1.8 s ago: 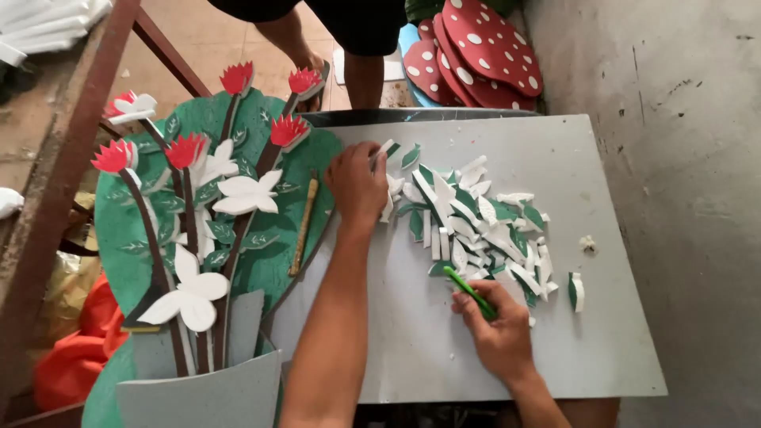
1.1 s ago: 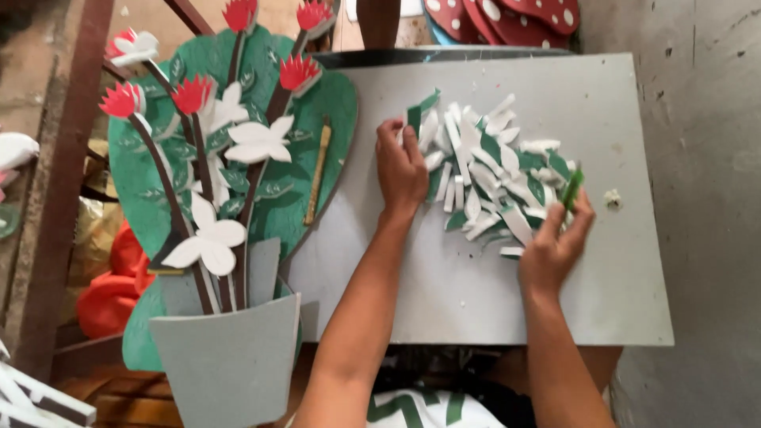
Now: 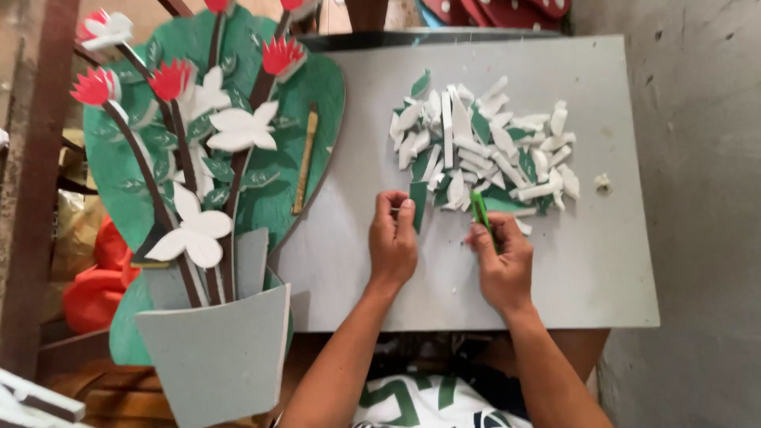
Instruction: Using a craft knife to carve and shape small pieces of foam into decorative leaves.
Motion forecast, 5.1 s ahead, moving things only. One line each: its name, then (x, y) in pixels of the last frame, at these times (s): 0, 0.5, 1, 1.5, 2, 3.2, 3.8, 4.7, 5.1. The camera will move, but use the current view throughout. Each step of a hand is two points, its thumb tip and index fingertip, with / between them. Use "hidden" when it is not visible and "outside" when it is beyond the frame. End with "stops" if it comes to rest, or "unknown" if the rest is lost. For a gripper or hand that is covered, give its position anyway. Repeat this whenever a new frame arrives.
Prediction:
green craft knife: (480, 214) (462, 223) (460, 221) (456, 221) (459, 241) (433, 239) (452, 246) (434, 242) (433, 241)
green and white foam leaf piece: (417, 204) (406, 222) (413, 226) (411, 222) (404, 230) (411, 226) stops
left hand: (405, 202)/(407, 200) (400, 225)/(396, 210) (403, 229)/(401, 214) (399, 229)/(404, 218) (402, 242)/(398, 222) (406, 239)/(415, 223) stops
right hand: (479, 224)/(474, 226) (471, 242)/(458, 227) (470, 238)/(455, 223) (466, 234)/(451, 228) (465, 260)/(456, 248) (444, 262)/(439, 235) (450, 258)/(457, 258) (445, 264)/(442, 240) (443, 263)/(440, 239)

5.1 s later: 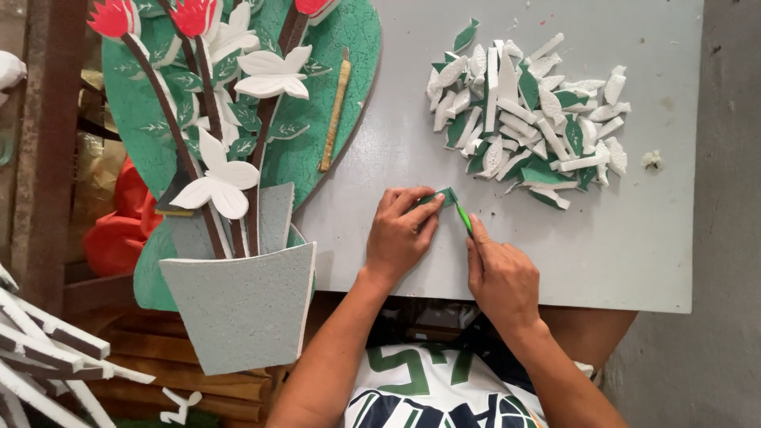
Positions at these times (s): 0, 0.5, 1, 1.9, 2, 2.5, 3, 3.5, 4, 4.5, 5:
green craft knife: (464, 218) (464, 220) (476, 194) (467, 227) stops
left hand: (436, 212)/(446, 197) (436, 212)/(445, 197) (435, 213)/(434, 183) (439, 215)/(438, 195) (440, 215)/(439, 197) stops
right hand: (473, 241)/(471, 216) (475, 243)/(474, 220) (486, 212)/(480, 207) (469, 250)/(469, 223) (469, 250)/(467, 223) (468, 250)/(464, 222) (472, 242)/(464, 218) stops

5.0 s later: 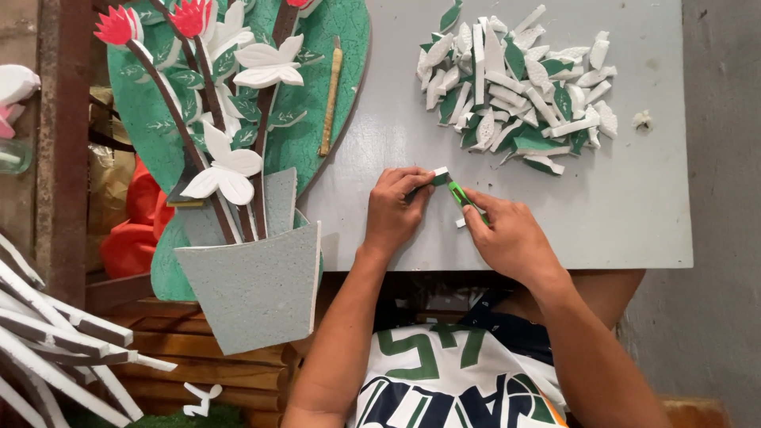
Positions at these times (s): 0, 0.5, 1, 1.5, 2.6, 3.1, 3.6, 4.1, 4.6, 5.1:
green craft knife: (459, 195) (456, 192) (458, 191) (447, 194) (435, 188) (439, 188) (442, 189) (443, 186) (444, 181) (445, 180)
right hand: (471, 211)/(457, 194) (466, 207)/(452, 191) (472, 207)/(459, 191) (465, 227)/(453, 189) (457, 225)/(442, 188) (461, 224)/(446, 189) (465, 224)/(449, 191) (466, 218)/(451, 188) (466, 212)/(452, 181) (468, 212)/(451, 180)

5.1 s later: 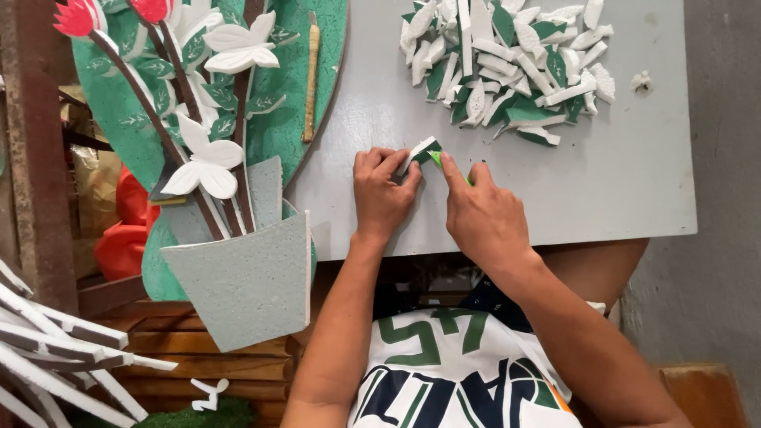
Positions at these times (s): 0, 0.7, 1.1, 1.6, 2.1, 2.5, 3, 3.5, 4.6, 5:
green craft knife: (438, 159) (496, 174) (467, 145) (454, 148) (474, 201) (506, 199) (463, 163) (458, 161) (449, 176) (444, 167)
green and white foam leaf piece: (424, 150) (424, 154) (431, 166) (424, 165) (419, 164) (421, 165) (426, 162) (424, 159) (432, 154) (432, 154)
left hand: (415, 163)/(411, 155) (415, 163)/(412, 155) (422, 175)/(419, 167) (420, 169)/(415, 155) (411, 160)/(408, 149) (415, 162)/(408, 145) (410, 164)/(404, 140) (420, 167)/(412, 136) (430, 166)/(424, 150) (430, 167)/(425, 150)
right hand: (463, 192)/(444, 159) (484, 191)/(484, 170) (451, 158)/(449, 154) (440, 166)/(440, 162) (460, 213)/(458, 200) (503, 212)/(483, 212) (443, 176)/(442, 173) (464, 183)/(455, 166) (455, 199)/(454, 167) (451, 194)/(451, 162)

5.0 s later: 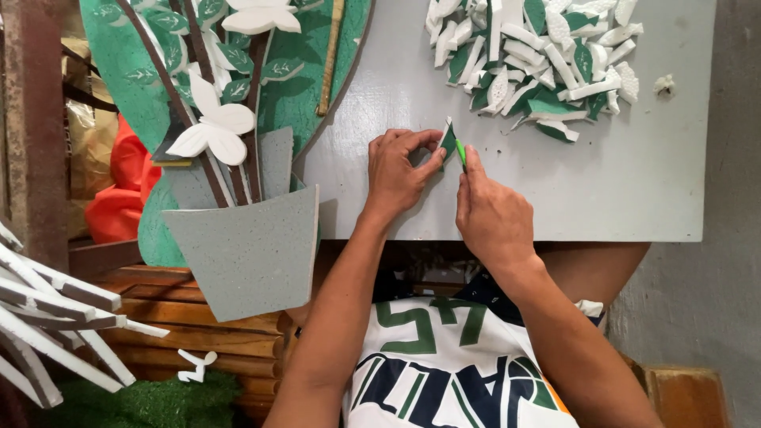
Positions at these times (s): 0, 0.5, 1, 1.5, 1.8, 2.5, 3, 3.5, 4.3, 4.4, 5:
green craft knife: (461, 153) (462, 151) (461, 151) (462, 154) (460, 151) (456, 150) (458, 156) (451, 148) (444, 148) (446, 154) (462, 175)
green and white foam leaf piece: (448, 139) (449, 138) (448, 137) (447, 136) (445, 134) (442, 132) (441, 128) (437, 125) (433, 125) stops
left hand: (445, 153)/(442, 135) (448, 148)/(444, 135) (445, 147)/(440, 139) (443, 144)/(439, 137) (442, 145)/(437, 137) (440, 142)/(435, 134) (438, 139)/(433, 130) (433, 136)/(429, 127) (433, 133)/(425, 126) (431, 134)/(424, 125) (427, 131)/(418, 122)
right hand: (466, 181)/(469, 148) (469, 180)/(470, 148) (468, 181)/(468, 153) (468, 182)/(468, 156) (468, 178)/(467, 153) (463, 175)/(461, 155) (464, 180)/(457, 157) (455, 169)/(451, 150) (449, 169)/(445, 152) (453, 176)/(446, 156) (469, 195)/(457, 171)

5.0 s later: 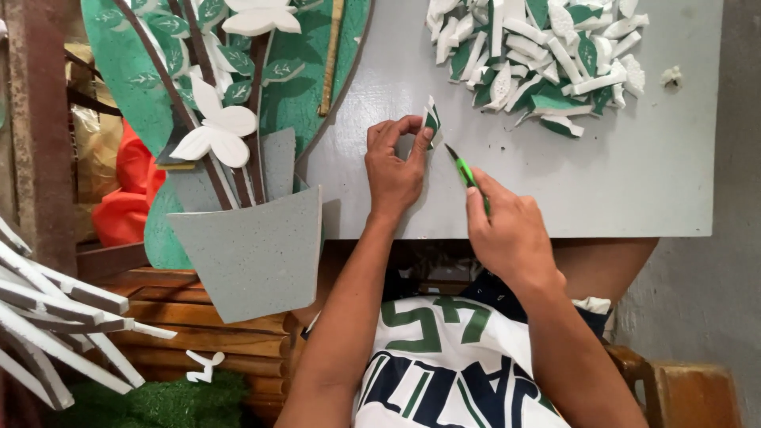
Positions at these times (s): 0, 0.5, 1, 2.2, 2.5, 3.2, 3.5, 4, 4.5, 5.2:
green craft knife: (466, 174) (458, 154) (450, 148) (479, 140) (514, 198) (480, 128) (481, 161) (456, 163) (456, 165) (451, 155)
green and white foam leaf piece: (432, 121) (433, 125) (434, 125) (410, 115) (421, 119) (437, 131) stops
thin white foam sliver: hidden hidden hidden (460, 142) (460, 259) hidden hidden hidden hidden hidden
left hand: (431, 129)/(421, 120) (432, 132)/(426, 123) (433, 132)/(426, 124) (412, 126)/(401, 105) (424, 136)/(413, 107) (429, 136)/(419, 115) (428, 134)/(426, 114) stops
right hand: (474, 193)/(462, 170) (466, 182)/(459, 149) (456, 174)/(455, 150) (463, 158)/(475, 154) (488, 212)/(489, 207) (460, 141)/(459, 135) (483, 184)/(480, 148) (462, 188)/(460, 154) (463, 191)/(458, 156) (459, 181)/(454, 149)

